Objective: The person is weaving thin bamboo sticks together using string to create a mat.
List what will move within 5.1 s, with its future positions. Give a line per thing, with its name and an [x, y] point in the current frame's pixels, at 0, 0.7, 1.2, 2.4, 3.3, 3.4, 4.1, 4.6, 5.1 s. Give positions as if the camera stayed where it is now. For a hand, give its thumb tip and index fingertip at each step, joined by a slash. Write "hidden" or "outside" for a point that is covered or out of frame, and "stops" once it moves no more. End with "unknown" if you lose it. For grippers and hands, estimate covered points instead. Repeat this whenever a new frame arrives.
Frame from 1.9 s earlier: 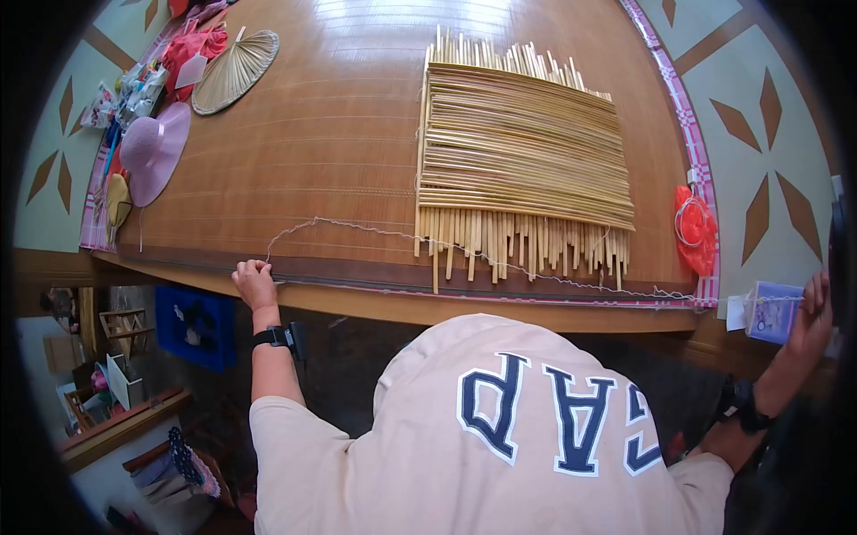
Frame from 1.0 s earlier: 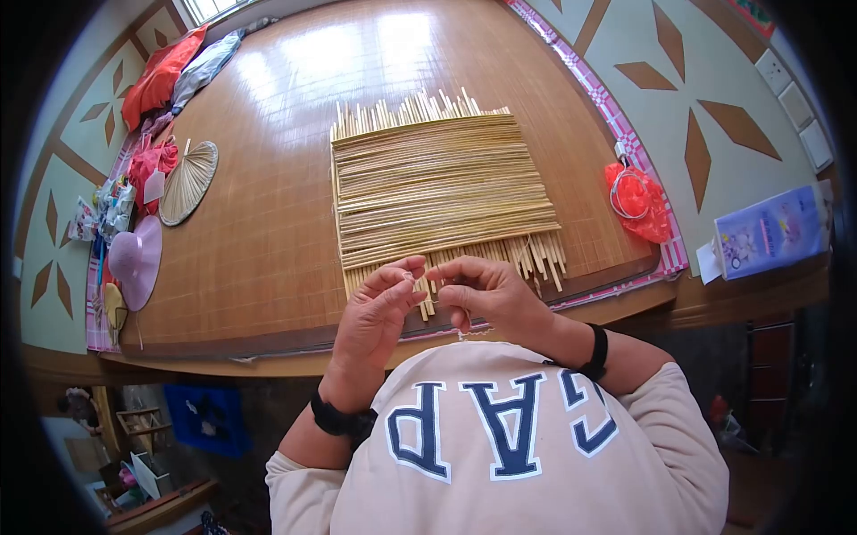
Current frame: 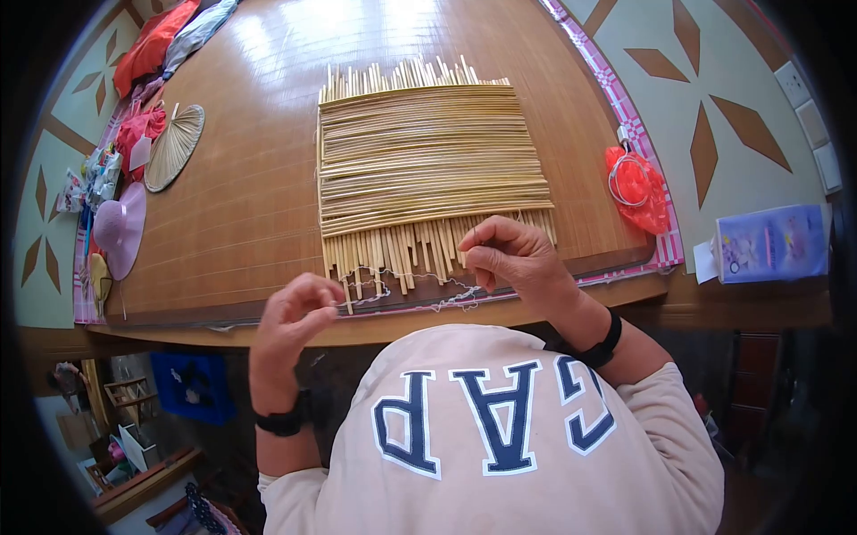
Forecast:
white string: [435, 284] [424, 290] [480, 273] [527, 258] [539, 247] [538, 250] [542, 249] [544, 285] [480, 291]
sewing needle: [452, 244] [508, 209] [546, 167] hidden hidden hidden [707, 168] [738, 181] [768, 196]
left hand: [347, 305]/[346, 304] [314, 276]/[316, 251] [478, 280]/[500, 253] [467, 323]/[482, 298] [456, 311]/[468, 277] [455, 309]/[468, 276] [453, 264]/[452, 272] [388, 309]/[385, 314] [300, 324]/[299, 329]
right hand: [470, 251]/[463, 249] [506, 230]/[501, 221] [542, 188]/[532, 182] [651, 144]/[644, 136] [686, 156]/[681, 149] [689, 158]/[684, 151] [700, 172]/[696, 166] [798, 220]/[793, 207] [759, 183]/[749, 178]

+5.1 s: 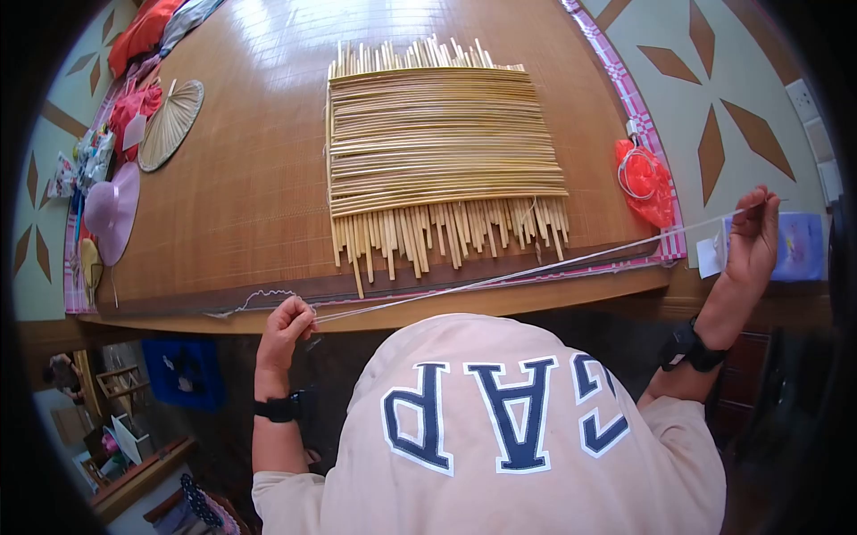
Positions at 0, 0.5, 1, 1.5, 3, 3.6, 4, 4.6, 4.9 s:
white string: [522, 274] [585, 294] [620, 241] [700, 183] [620, 151] [568, 112] [584, 146] [599, 153] [626, 155]
sewing needle: [781, 201] hidden hidden hidden [701, 20] [508, 84] hidden hidden hidden
left hand: [310, 309]/[308, 315] [301, 342]/[304, 340] [213, 320]/[210, 325] [719, 143]/[737, 125] [457, 144]/[439, 117] [457, 144]/[438, 117] unknown
right hand: [773, 188]/[764, 182] [793, 208]/[787, 201] [784, 173]/[780, 175] unknown

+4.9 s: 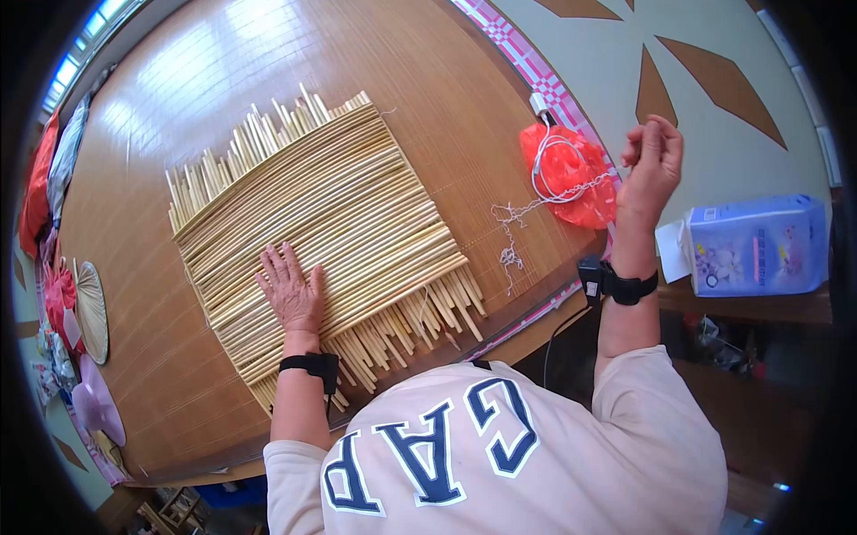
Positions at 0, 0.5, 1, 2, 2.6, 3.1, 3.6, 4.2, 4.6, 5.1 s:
white string: [525, 214] [492, 225] [446, 214] [448, 213] [452, 215] [511, 222] [532, 262] [570, 261] stops
sewing needle: hidden hidden [305, 235] [311, 235] [315, 231] hidden hidden [495, 257] [498, 264] [491, 263]
right hand: [653, 123]/[649, 116] [495, 138]/[489, 132] [309, 231]/[310, 232] [315, 233]/[317, 232] [321, 229]/[321, 226] [688, 189]/[686, 184] [526, 263]/[522, 261] [502, 258]/[501, 258] [505, 262]/[504, 261] [498, 264]/[497, 261]

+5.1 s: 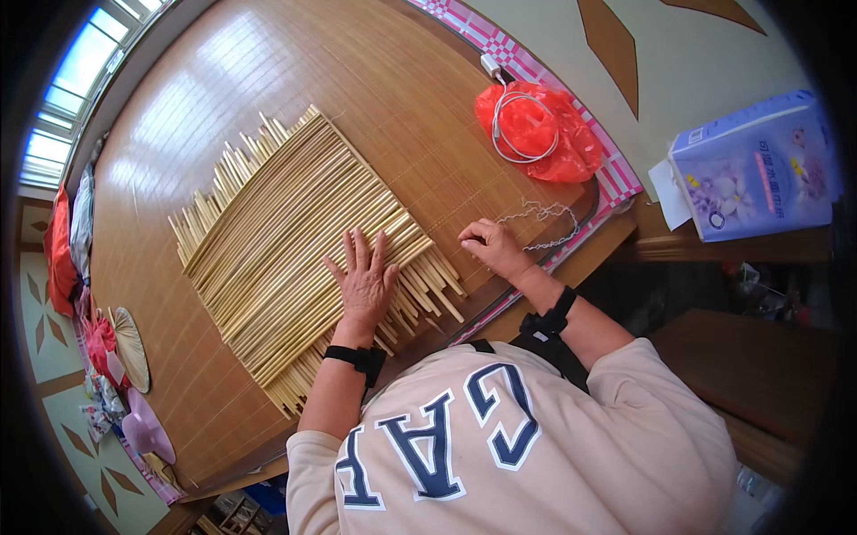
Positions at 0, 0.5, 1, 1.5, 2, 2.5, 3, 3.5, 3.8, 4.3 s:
white string: [546, 217] [546, 214] [545, 214] [545, 215] [532, 215] [517, 224] [510, 228] [511, 227] [515, 226] [521, 223]
sewing needle: [457, 241] hidden hidden hidden hidden hidden hidden hidden [415, 240] [426, 233]
right hand: [464, 240]/[464, 237] [463, 242]/[462, 240] [464, 243]/[462, 243] [462, 241]/[460, 240] [437, 239]/[437, 236] [427, 242]/[429, 242] [421, 249]/[424, 249] [428, 243]/[427, 242] [431, 242]/[429, 239] [436, 232]/[436, 229]

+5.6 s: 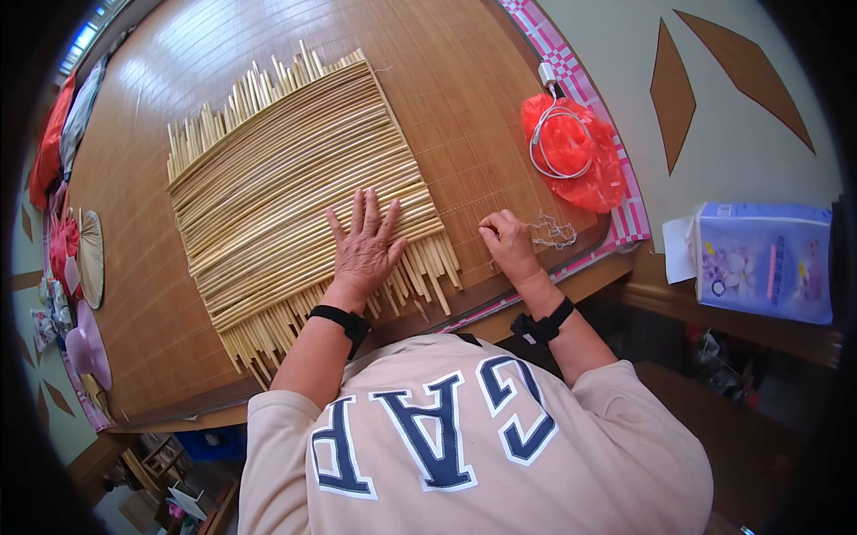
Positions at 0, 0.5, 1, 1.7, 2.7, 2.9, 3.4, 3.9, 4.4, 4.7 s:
white string: [553, 231] [532, 233] [532, 232] [532, 233] [532, 232] [533, 232] [534, 233] [536, 232] [527, 233] [507, 226]
sewing needle: [475, 229] hidden hidden [448, 248] [453, 254] [454, 246] [460, 241] hidden hidden hidden
right hand: [483, 225]/[484, 224] [455, 254]/[460, 252] [456, 254]/[461, 248] [455, 247]/[459, 246] [459, 253]/[464, 251] [462, 246]/[467, 243] [466, 241]/[471, 240] [462, 235]/[465, 233] [421, 201]/[419, 200] [397, 199]/[397, 195]

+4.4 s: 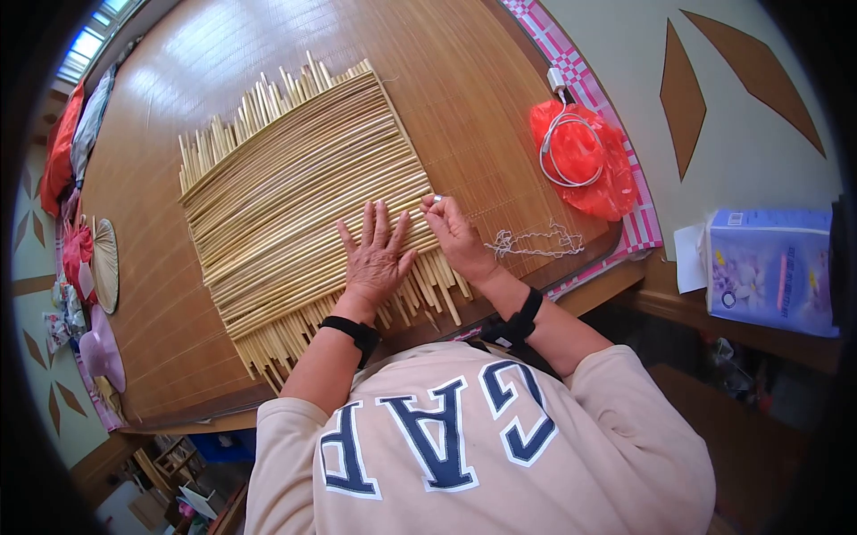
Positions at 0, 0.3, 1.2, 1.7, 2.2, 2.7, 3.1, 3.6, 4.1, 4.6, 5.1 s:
white string: [536, 243] [516, 237] [512, 240] [509, 240] [507, 240] [508, 238] [504, 245] [498, 248] [506, 248] [531, 248] [550, 248]
left hand: [413, 248]/[405, 210] [413, 248]/[402, 210] [334, 229]/[313, 202] [321, 232]/[292, 209] stops
right hand: [430, 213]/[427, 212] [406, 212]/[406, 208] [404, 212]/[404, 211] [403, 211]/[405, 210] [405, 210]/[405, 209] [406, 208]/[407, 208] [406, 207]/[409, 208] [405, 205]/[407, 209] [409, 203]/[410, 207] [463, 184]/[461, 184] [591, 217]/[585, 219]

